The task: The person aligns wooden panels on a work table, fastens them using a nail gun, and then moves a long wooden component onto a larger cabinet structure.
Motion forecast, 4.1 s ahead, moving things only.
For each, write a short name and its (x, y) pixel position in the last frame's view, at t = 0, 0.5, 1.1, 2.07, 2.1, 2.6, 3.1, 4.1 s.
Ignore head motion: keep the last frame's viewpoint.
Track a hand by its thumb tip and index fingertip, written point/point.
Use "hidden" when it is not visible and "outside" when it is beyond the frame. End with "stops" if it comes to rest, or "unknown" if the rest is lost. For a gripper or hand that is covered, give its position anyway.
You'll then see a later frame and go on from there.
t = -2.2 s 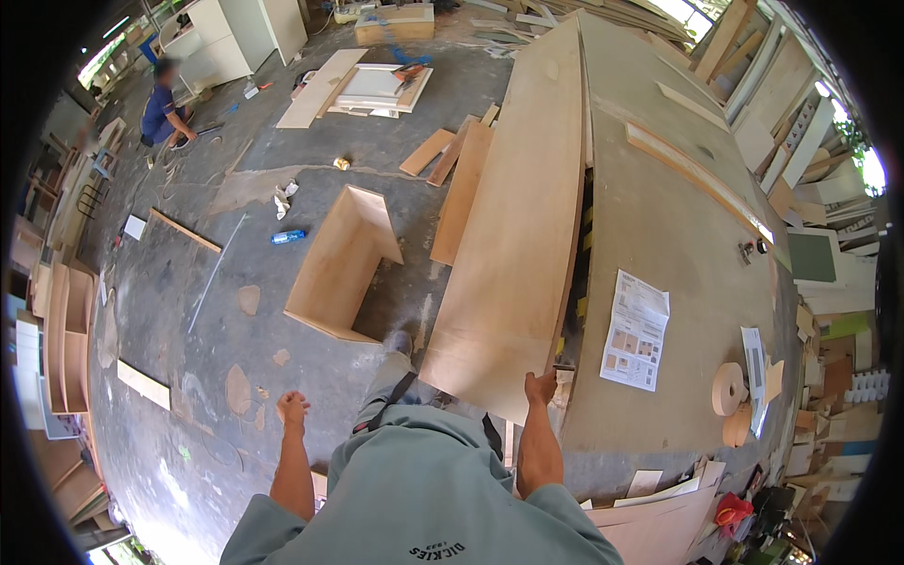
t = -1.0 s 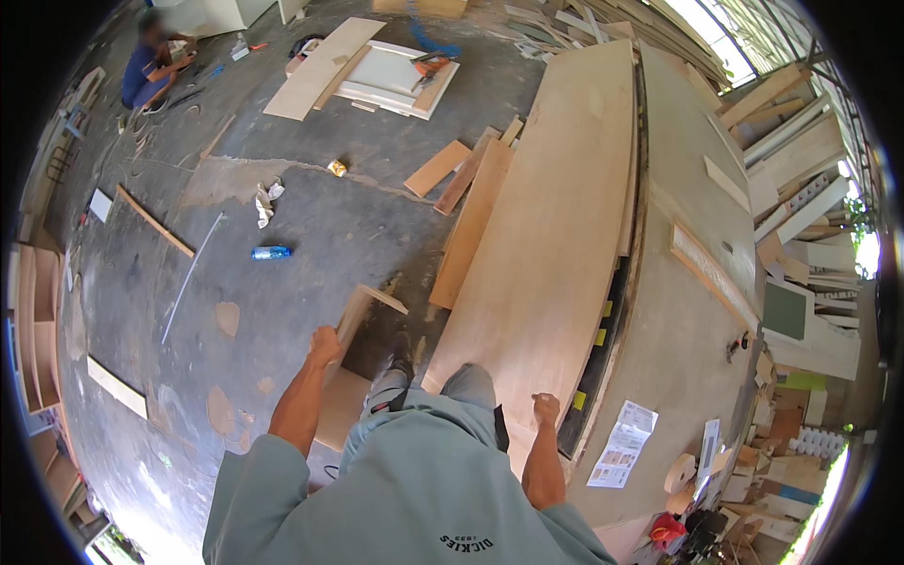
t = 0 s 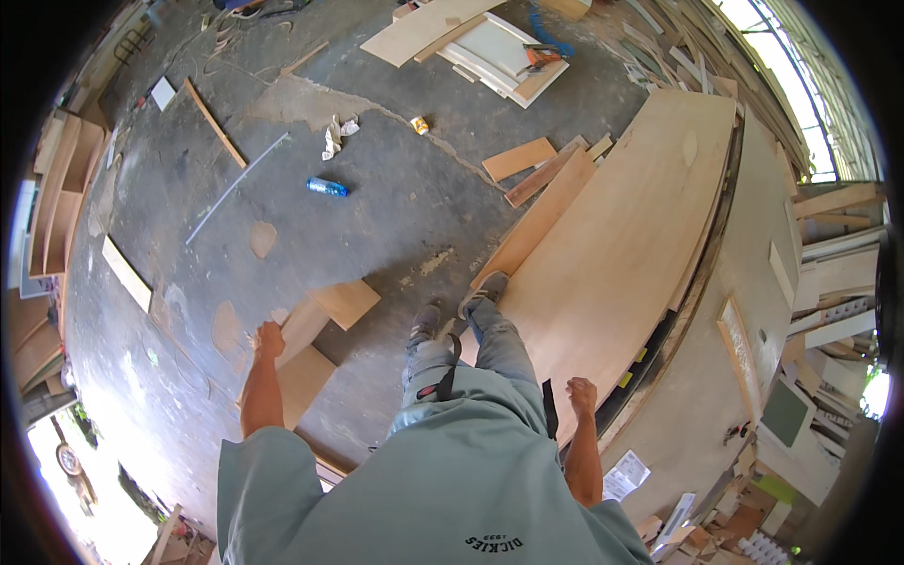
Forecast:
long plywood panel: (621, 254) (621, 254) (621, 254) (621, 254) (621, 254) (621, 254) (621, 254) (713, 208)
small U-shaped plywood assembly: (304, 342) (297, 359) (297, 359) (327, 344) (327, 342) (357, 323) stops
left hand: (276, 337)/(278, 333) (329, 317)/(298, 281) (352, 332)/(296, 282) (330, 317)/(291, 277) (329, 315)/(290, 277) (306, 255)/(280, 239) (437, 218)/(427, 209) (385, 150)/(376, 150)
right hand: (569, 383)/(570, 379) (548, 381)/(547, 377) (534, 387)/(533, 385) (505, 395)/(504, 395) (504, 396)/(503, 396) (498, 386)/(499, 388) (527, 363)/(524, 366) (624, 314)/(640, 328)

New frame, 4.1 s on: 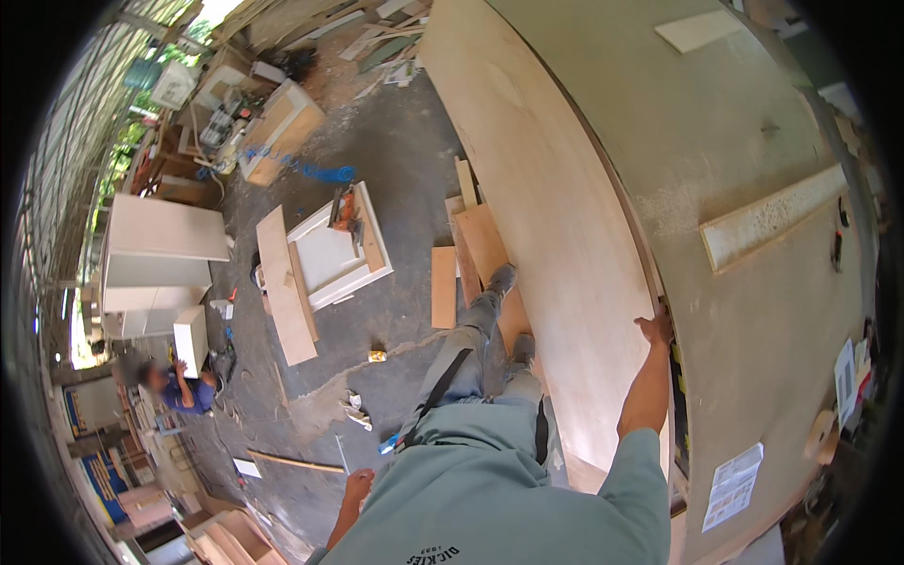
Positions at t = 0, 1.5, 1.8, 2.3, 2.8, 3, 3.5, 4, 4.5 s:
long plywood panel: (562, 226) (523, 296) (523, 295) (525, 294) (540, 311) (541, 306) (563, 325) (562, 356) (549, 333)
left hand: (373, 472)/(371, 471) (485, 249)/(502, 234) (485, 249)/(503, 232) (486, 235)/(504, 221) (493, 225)/(506, 216) (495, 220)/(508, 212) (511, 209)/(525, 197) (513, 226)/(528, 220) (494, 232)/(509, 227)
right hand: (636, 321)/(664, 301) (535, 357)/(553, 355) (534, 355)/(550, 352) (533, 344)/(545, 342) (552, 363)/(574, 368) (540, 392)/(557, 400) (497, 427)/(495, 427) (446, 374)/(445, 371) (431, 377)/(430, 376)

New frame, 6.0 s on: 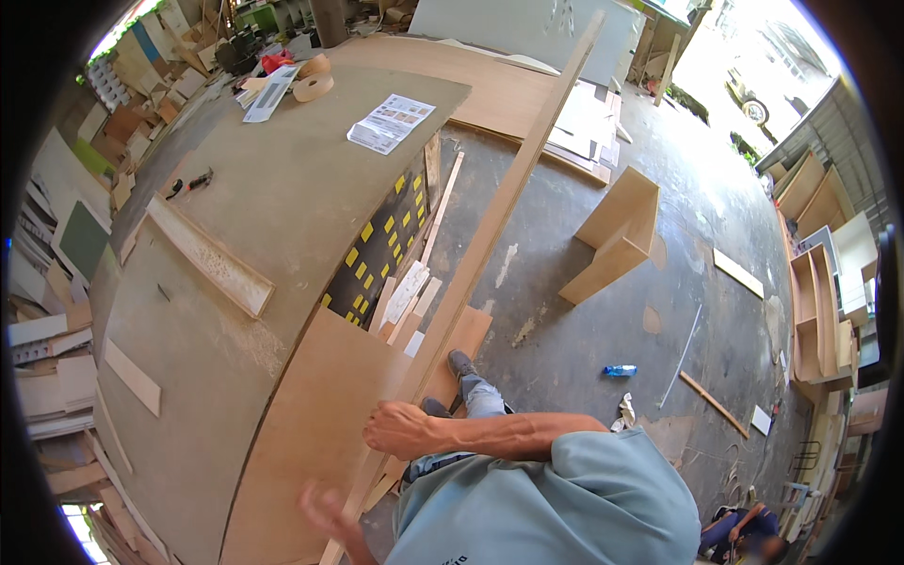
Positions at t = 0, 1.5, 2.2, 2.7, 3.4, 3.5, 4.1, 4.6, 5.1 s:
long plywood panel: (417, 374) (679, 184) (771, 213) (798, 209) (803, 227) (804, 227) (812, 226) (818, 225) (824, 223)
left hand: (344, 486)/(310, 486) (458, 453)/(401, 442) (688, 277)/(675, 240) (735, 227)/(725, 197) (775, 192)/(769, 171) (777, 189)/(771, 169) (788, 171)/(785, 157) (801, 164)/(799, 152) (810, 162)/(807, 149)
right hand: (390, 438)/(389, 439) (747, 431)/(775, 362) (824, 290)/(820, 252) (821, 245)/(823, 223) (826, 233)/(832, 225) (827, 232)/(831, 224) (826, 215)/(828, 218) (825, 216)/(828, 223) (825, 220)/(830, 228)

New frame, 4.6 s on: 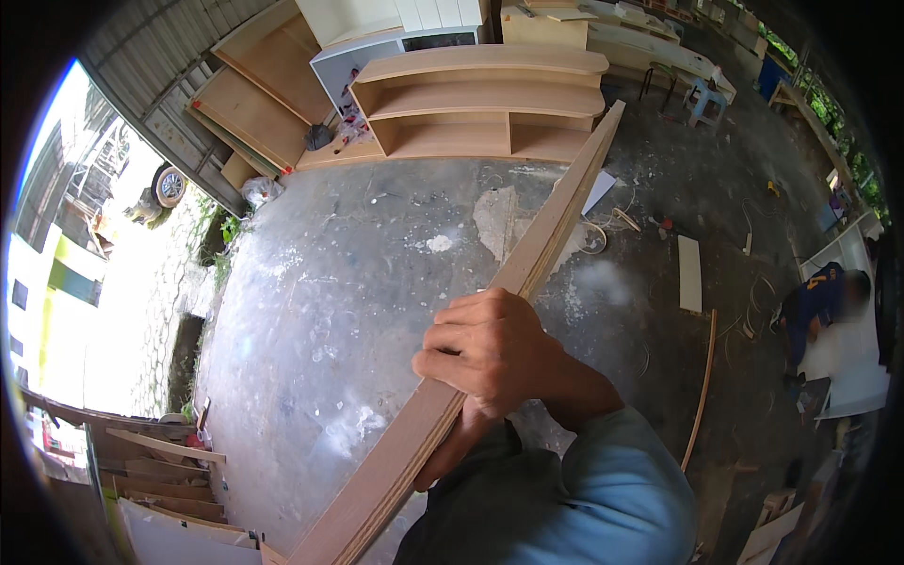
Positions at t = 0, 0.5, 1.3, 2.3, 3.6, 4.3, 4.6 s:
long plywood panel: (445, 395) (372, 212) (316, 132) (348, 124) (386, 129) (390, 116) (386, 109)
left hand: (244, 558)/(197, 539) (153, 366)/(123, 361) (225, 180)/(207, 171) (309, 139)/(304, 138) (333, 145)/(335, 140) (353, 126)/(354, 120) (358, 111)/(360, 105)
right hand: (426, 459)/(444, 370) (359, 223)/(388, 173) (330, 124)/(354, 110) (382, 122)/(396, 116) (409, 126)/(422, 124) (422, 114)/(433, 106) (415, 113)/(425, 106)

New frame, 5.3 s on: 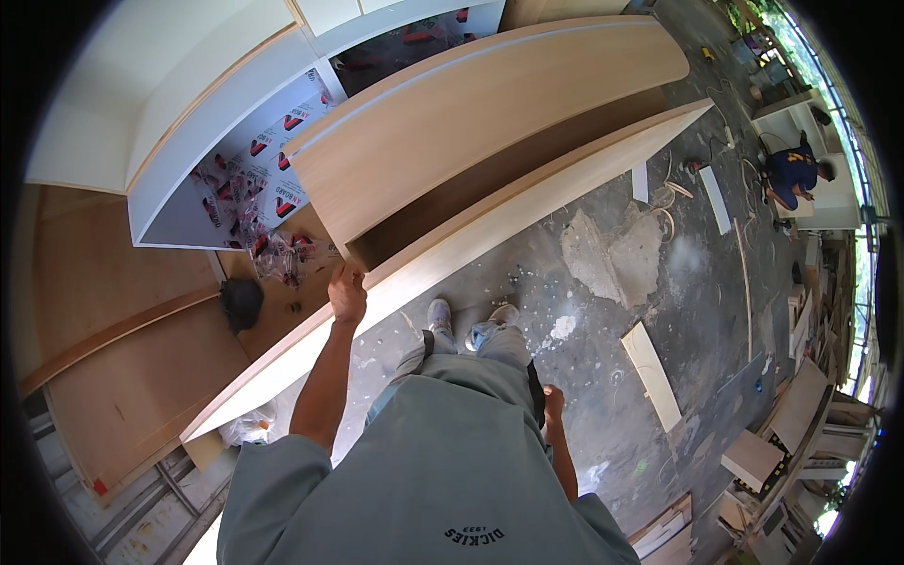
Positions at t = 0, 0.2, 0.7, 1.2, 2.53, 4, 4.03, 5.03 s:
long plywood panel: (452, 243) (462, 246) (498, 233) (499, 229) (466, 236) (573, 212) stops
left hand: (357, 276)/(358, 274) (350, 278)/(353, 274) (343, 277)/(327, 276) (343, 271)/(337, 285) (342, 280)/(341, 283) (327, 251)/(318, 262) (329, 248)/(320, 261) (323, 247)/(321, 240)
right hand: (538, 389)/(539, 390) (537, 383)/(538, 380) (599, 391)/(597, 391) (616, 403)/(614, 402) (585, 356)/(583, 355) (698, 522)/(703, 522) (699, 520)/(702, 521) (534, 408)/(529, 408)

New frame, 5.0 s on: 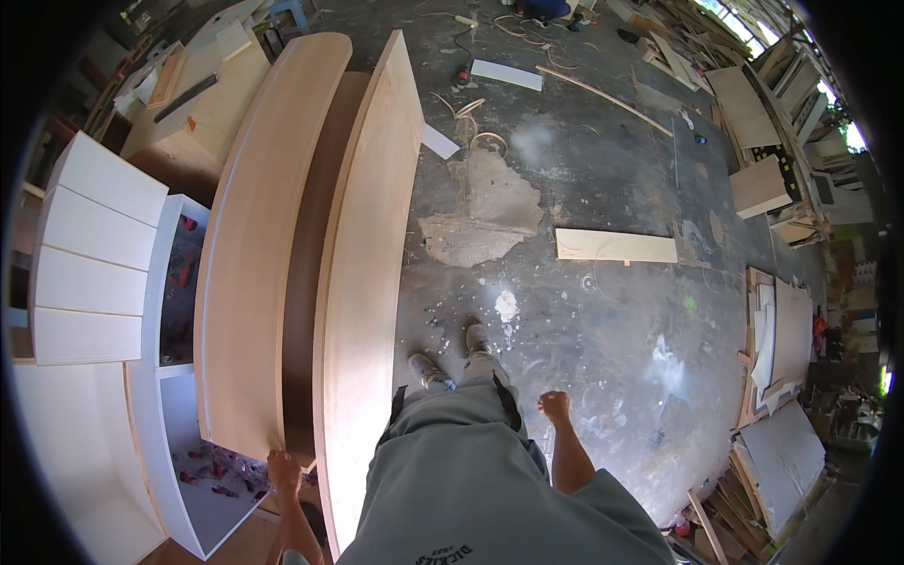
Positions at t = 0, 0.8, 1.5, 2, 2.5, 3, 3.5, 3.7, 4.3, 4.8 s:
left hand: (289, 458)/(284, 455) (301, 469)/(303, 464) (306, 472)/(306, 467) (311, 486)/(298, 468) (311, 484)/(304, 460) (297, 483)/(295, 461) (296, 482)/(297, 462) (290, 480)/(292, 461) (294, 480)/(297, 460) (280, 467)/(283, 450)
right hand: (539, 395)/(536, 397) (520, 368)/(518, 370) (519, 369)/(517, 371) (510, 354)/(508, 354) (513, 362)/(510, 364) (506, 374)/(503, 377) (510, 374)/(507, 377) (516, 374)/(514, 377) (528, 380)/(525, 382) (567, 391)/(563, 394)

